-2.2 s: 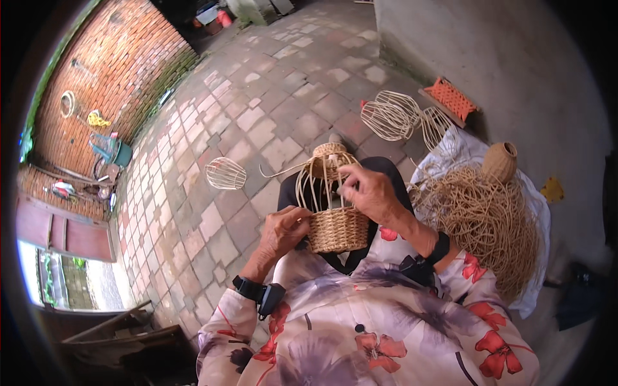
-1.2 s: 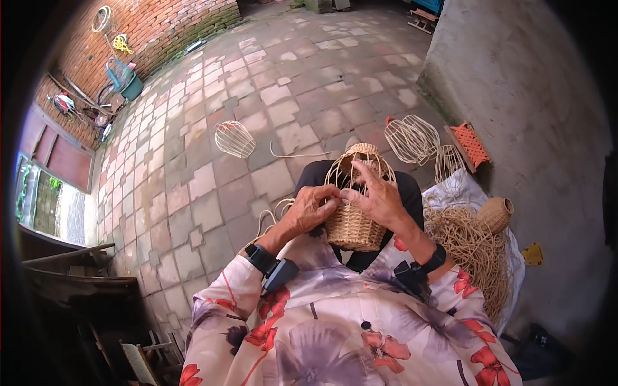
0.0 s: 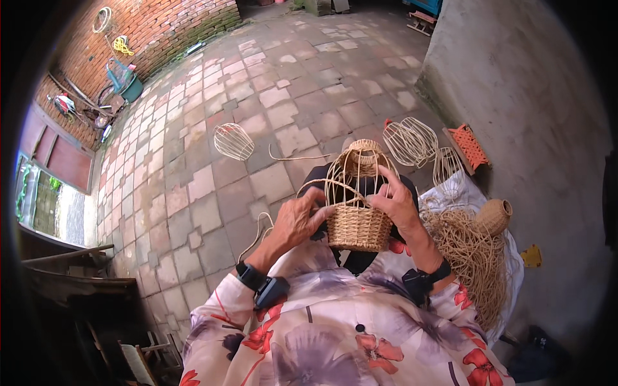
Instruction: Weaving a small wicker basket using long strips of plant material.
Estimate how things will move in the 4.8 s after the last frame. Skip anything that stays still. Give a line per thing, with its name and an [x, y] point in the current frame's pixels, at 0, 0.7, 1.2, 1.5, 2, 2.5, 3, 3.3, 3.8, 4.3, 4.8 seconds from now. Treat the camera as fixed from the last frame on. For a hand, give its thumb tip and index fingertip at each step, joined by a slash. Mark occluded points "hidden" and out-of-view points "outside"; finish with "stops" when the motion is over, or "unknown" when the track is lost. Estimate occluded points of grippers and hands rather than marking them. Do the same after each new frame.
long wicker weaving strand: [323, 181] [324, 189] [320, 185] [338, 177] [335, 164] [315, 183] [335, 174] [336, 174] [315, 195] [286, 215] [332, 158]
left hand: [328, 206]/[319, 196] [315, 190]/[319, 199] [325, 189]/[326, 192] [335, 186]/[334, 184] [335, 183]/[331, 170] [303, 199]/[299, 193] [335, 186]/[323, 178] [335, 186]/[330, 163] [301, 204]/[291, 187] [238, 211]/[228, 200] [358, 181]/[344, 174]
right hand: [370, 200]/[377, 169] [370, 203]/[375, 170] [378, 204]/[381, 173] [381, 204]/[384, 173] [381, 205]/[383, 174] [384, 203]/[383, 174] [382, 203]/[381, 175] [381, 203]/[380, 175] [380, 205]/[379, 176] [379, 205]/[376, 177] [374, 205]/[372, 176]

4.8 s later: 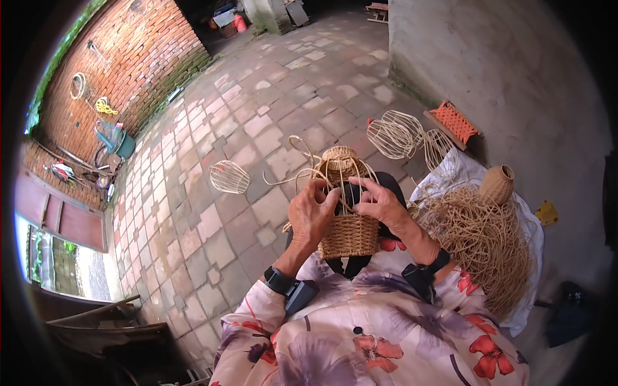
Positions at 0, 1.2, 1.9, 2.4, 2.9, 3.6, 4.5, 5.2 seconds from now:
long wicker weaving strand: [314, 174] [310, 178] [313, 183] [319, 180] [306, 200] [304, 197] [254, 255] [305, 195]
left hand: [337, 191]/[324, 188] [307, 208]/[309, 198] [305, 190]/[309, 190] [322, 203]/[320, 199] [292, 213]/[299, 214] [288, 207]/[298, 213] [181, 266]/[189, 270] [310, 204]/[313, 210]
right hand: [358, 210]/[352, 183] [351, 204]/[347, 181] [346, 215]/[360, 181] [350, 214]/[360, 181] [352, 213]/[361, 181] [364, 203]/[377, 174] stops

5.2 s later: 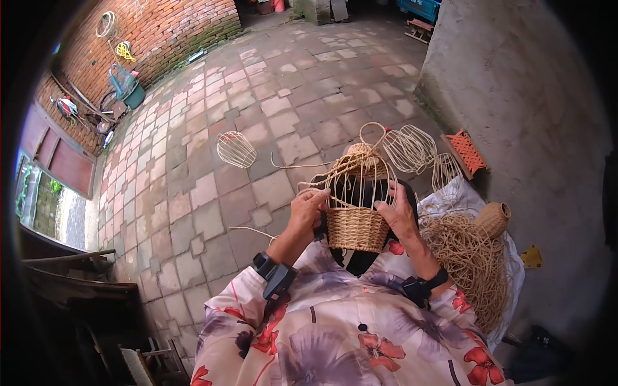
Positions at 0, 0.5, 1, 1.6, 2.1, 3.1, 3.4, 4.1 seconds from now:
long wicker weaving strand: [319, 183] [310, 165] [268, 215] [343, 181] [380, 153] [338, 189] [349, 198] [338, 168]
left hand: [327, 193]/[328, 200] [337, 197]/[333, 184] [225, 240]/[222, 241] [330, 193]/[330, 187] [334, 191]/[333, 188] [329, 179]/[329, 185] [342, 190]/[340, 188] [341, 190]/[337, 190]
right hand: [377, 204]/[391, 181] [377, 204]/[390, 183] [380, 207]/[391, 185] [361, 188]/[361, 172] [436, 145]/[438, 143] [388, 198]/[388, 193] stops

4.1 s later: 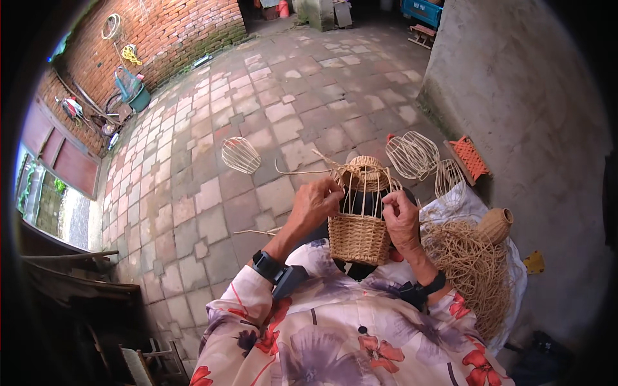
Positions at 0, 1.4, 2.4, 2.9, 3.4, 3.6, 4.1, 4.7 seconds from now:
long wicker weaving strand: [338, 174] [337, 174] [289, 213] [283, 198] [273, 241] [254, 240] [332, 185] [306, 205]
left hand: [340, 195]/[336, 196] [322, 184]/[322, 175] [229, 212]/[228, 199] [237, 205]/[240, 209] [247, 214]/[248, 209] [317, 220]/[313, 222] [335, 199]/[333, 200] [283, 218]/[281, 216]

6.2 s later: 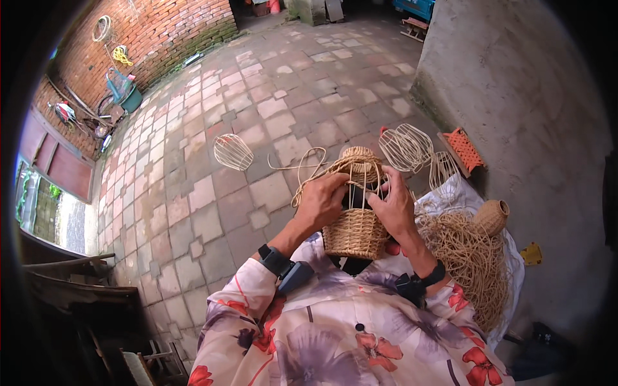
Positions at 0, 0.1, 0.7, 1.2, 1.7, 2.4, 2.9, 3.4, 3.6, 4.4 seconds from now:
long wicker weaving strand: [314, 169] [315, 166] [311, 200] [285, 187] [317, 183] [272, 251] [291, 241] [298, 177] [280, 202] [336, 188]
left hand: [341, 188]/[344, 177] [329, 193]/[331, 180] [270, 206]/[268, 199] [242, 210]/[238, 208] [305, 183]/[306, 179] [165, 299]/[164, 304] [223, 255]/[224, 257] [332, 195]/[332, 189] [332, 191]/[334, 184] [327, 194]/[327, 192]
right hand: [372, 196]/[385, 170] [375, 196]/[387, 169] [379, 197]/[389, 173] [385, 197]/[395, 175] [382, 199]/[392, 178] [387, 198]/[396, 180] [391, 200]/[401, 182] [385, 200]/[394, 182] [387, 198]/[397, 182] [387, 193]/[385, 185]

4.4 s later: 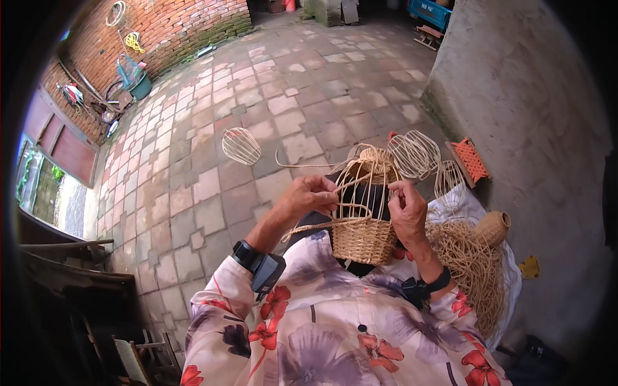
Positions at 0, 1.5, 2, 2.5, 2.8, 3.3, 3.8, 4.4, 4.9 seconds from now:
long wicker weaving strand: [343, 188] [239, 206] [335, 198] [264, 200] [246, 227] [196, 254] [301, 212] [311, 182] [326, 170]
left hand: [337, 194]/[336, 192] [156, 195]/[158, 187] [333, 211]/[328, 212] [201, 197]/[204, 198] [134, 230]/[131, 224] [325, 215]/[324, 210] [296, 211]/[295, 211] [324, 181]/[324, 188] [336, 192]/[330, 179]
right hand: [395, 196]/[394, 188] [373, 192]/[386, 167] [379, 192]/[391, 173] [379, 195]/[390, 175] [379, 194]/[393, 174] [376, 195]/[391, 175] [374, 196]/[389, 174] [380, 197]/[394, 178] [383, 199]/[394, 183]

